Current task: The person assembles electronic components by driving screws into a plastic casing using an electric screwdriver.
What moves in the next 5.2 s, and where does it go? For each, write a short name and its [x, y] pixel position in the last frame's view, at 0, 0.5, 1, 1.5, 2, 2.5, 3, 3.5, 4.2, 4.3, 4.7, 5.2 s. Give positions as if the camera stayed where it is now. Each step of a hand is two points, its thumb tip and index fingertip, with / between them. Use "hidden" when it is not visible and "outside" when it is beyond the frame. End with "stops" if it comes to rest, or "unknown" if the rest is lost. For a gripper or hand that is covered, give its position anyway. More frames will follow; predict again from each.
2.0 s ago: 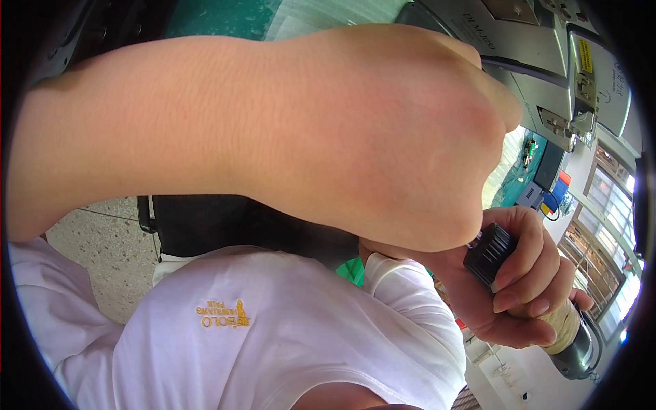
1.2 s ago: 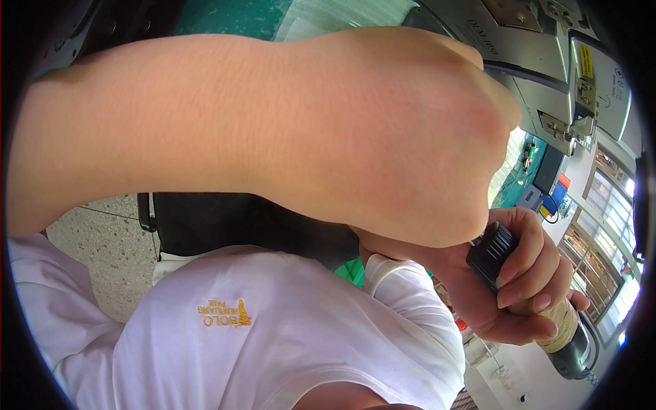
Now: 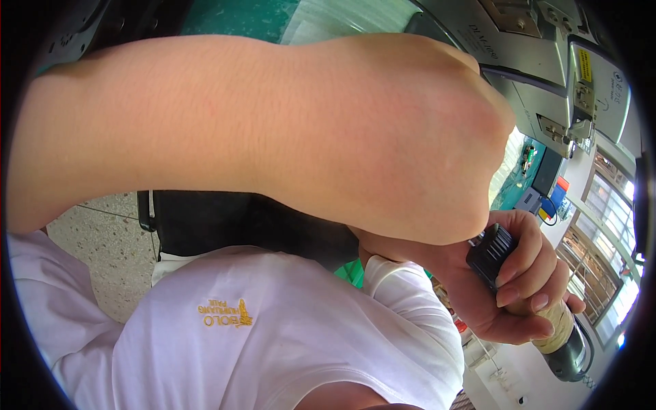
electric screwdriver with taped grip: [545, 316] [541, 316] [544, 321] [561, 296] [565, 292] [566, 290] [561, 309] [565, 263] [548, 204] [549, 204] [548, 203] [542, 207]
black plastic casing: [424, 24] [421, 26] [433, 30] [465, 157] [463, 159] [464, 160] [461, 160] [441, 136] [438, 109] [443, 114] [446, 122] [447, 130]
small orange circuit board: hidden hidden hidden hidden hidden hidden hidden hidden [415, 118] [418, 119] [420, 124] [415, 137]
left hand: [423, 185]/[412, 159] [409, 184]/[406, 161] [412, 194]/[410, 169] [416, 235]/[445, 210] [426, 232]/[461, 206] [418, 216]/[459, 189] [416, 209]/[462, 182] [378, 189]/[452, 181] [418, 100]/[433, 95] [418, 107]/[431, 103] [417, 117]/[427, 115] [408, 130]/[421, 126]
right hand: [549, 342]/[587, 304] [544, 338]/[582, 305] [545, 348]/[586, 313] [564, 304]/[599, 282] [560, 302]/[598, 282] [559, 300]/[599, 280] [540, 335]/[598, 303] [557, 237]/[561, 232] [531, 179]/[543, 179] [534, 180]/[544, 181] [532, 177]/[542, 175] [535, 187]/[545, 184]

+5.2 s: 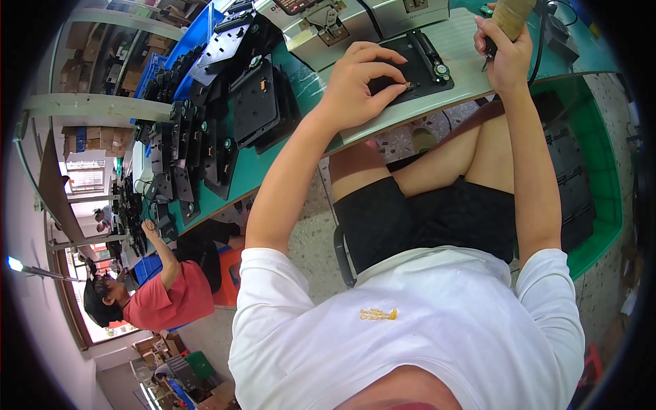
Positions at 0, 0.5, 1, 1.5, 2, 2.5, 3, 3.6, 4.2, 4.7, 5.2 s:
electric screwdriver with taped grip: [511, 14] [510, 20] [512, 20] [508, 18] [507, 20] [523, 21] [530, 0] [485, 1] [484, 7] [486, 4] [500, 1]
left hand: [400, 88]/[400, 81] [399, 83]/[400, 78] [400, 81]/[400, 76] [401, 81]/[395, 78] [402, 84]/[400, 80] [404, 90]/[399, 86] [407, 95]/[404, 85] [405, 108]/[409, 91] [405, 110]/[409, 92] [387, 73]/[393, 61] [395, 81]/[400, 68]
right hand: [482, 18]/[495, 6] [482, 17]/[494, 7] [481, 18]/[494, 9] [477, 19]/[491, 10] [478, 22]/[490, 12] [492, 28]/[497, 8] [504, 3]/outside [495, 16]/outside [498, 17]/outside [507, 15]/[482, 4] [510, 18]/[474, 5]

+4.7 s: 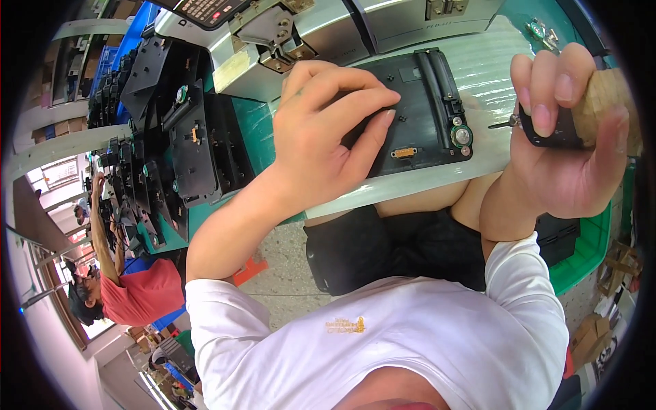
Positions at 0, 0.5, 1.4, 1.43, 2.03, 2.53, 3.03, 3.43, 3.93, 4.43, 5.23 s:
electric screwdriver with taped grip: [603, 107] [621, 114] hidden hidden hidden hidden hidden hidden [622, 227] [567, 160] [531, 153]
black plastic casing: [402, 115] [403, 104] [409, 106] [411, 105] [413, 104] [411, 103] [414, 103] [414, 106] [421, 103] stops
small orange circuit board: [404, 153] [415, 146] [419, 149] [420, 149] hidden hidden hidden [414, 148] hidden hidden hidden
left hand: [377, 110]/[391, 98] [388, 130]/[401, 118] [413, 158]/[402, 151] [415, 160]/[402, 153] [415, 159]/[399, 153] [412, 159]/[392, 154] [413, 158]/[397, 152] [413, 158]/[398, 150] [408, 168]/[402, 149] [405, 165]/[402, 152] [407, 160]/[396, 155]
right hand: [620, 150]/[603, 112] [623, 162]/[571, 73] unknown

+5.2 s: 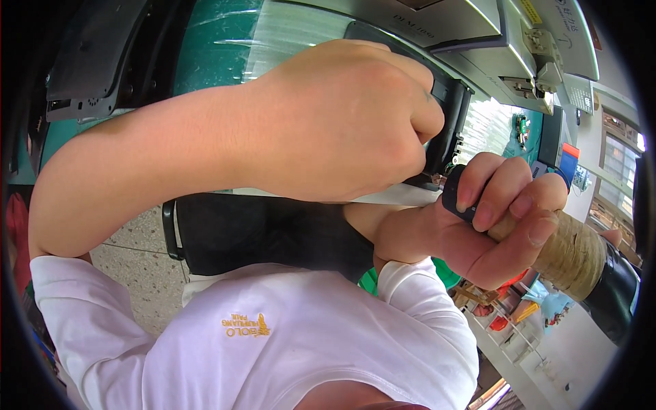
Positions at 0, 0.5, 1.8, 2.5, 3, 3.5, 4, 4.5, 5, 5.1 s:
electric screwdriver with taped grip: [564, 254] [577, 236] hidden hidden [570, 271] [564, 275] stops
black plastic casing: [447, 128] [447, 116] [437, 117] [447, 127] [451, 112] [447, 119] [447, 117] [449, 114] stops
left hand: [382, 164]/[383, 156] [389, 168]/[387, 158] [393, 161]/[400, 145] [409, 164]/[419, 142] [405, 171]/[420, 154] [396, 170]/[405, 159] [394, 154]/[397, 155] [385, 164]/[379, 150] [380, 164]/[378, 152] [379, 163]/[382, 152]
right hand: [551, 240]/[525, 211] [527, 185]/[514, 175] unknown

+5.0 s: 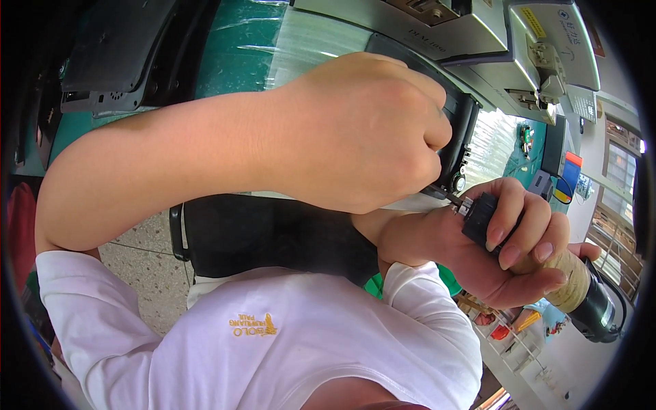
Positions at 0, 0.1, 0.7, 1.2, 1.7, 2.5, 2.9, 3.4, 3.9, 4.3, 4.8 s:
electric screwdriver with taped grip: [564, 280] [562, 280] [563, 280] [562, 283] [562, 282] [561, 290] [557, 295] [558, 291] [561, 276] [569, 211] [565, 169]
black plastic casing: [457, 125] [457, 123] [460, 122] [460, 119] [460, 117] [463, 113] [463, 109] [465, 108] [467, 116] [433, 157] [422, 129]
left hand: [392, 172]/[391, 160] [391, 170]/[394, 160] [393, 169]/[396, 157] [396, 178]/[389, 161] [394, 175]/[385, 160] [401, 176]/[416, 152] [402, 171]/[413, 149] [401, 173]/[413, 152] [404, 175]/[415, 150] [399, 173]/[429, 145] [339, 185]/[373, 119]
right hand: [559, 297]/[603, 255] [560, 298]/[600, 253] [561, 294]/[604, 253] [559, 297]/[596, 255] [558, 301]/[602, 254] [551, 297]/[604, 257] [553, 302]/[583, 258] [551, 292]/[534, 237] [547, 235]/[507, 224] [532, 147]/[535, 151] [555, 138]/[582, 173]

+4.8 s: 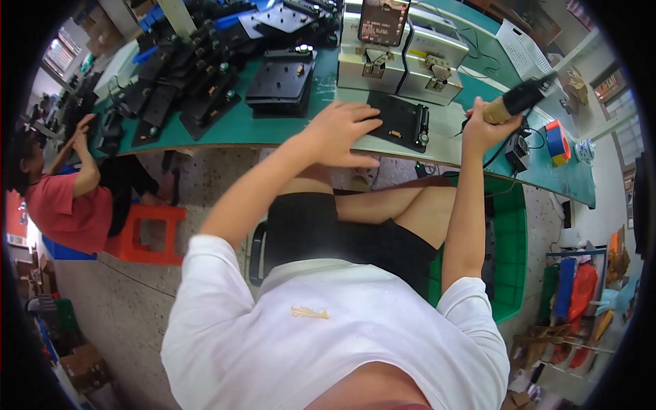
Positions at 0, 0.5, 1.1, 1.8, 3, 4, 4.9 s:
black plastic casing: [398, 120] [363, 125] [234, 37] [286, 60] [290, 58] [277, 77] [289, 75]
left hand: [372, 160]/[378, 123] [325, 133]/[327, 127] outside [325, 34]/[315, 34] [285, 57]/[254, 74] [260, 85]/[250, 80] [276, 87]/[261, 75]
right hand: [478, 98]/[514, 104] [469, 99]/[484, 103] [470, 96]/[484, 102] [471, 97]/[481, 104] [292, 66]/[303, 81] [266, 110]/[309, 79] [273, 103]/[311, 72]

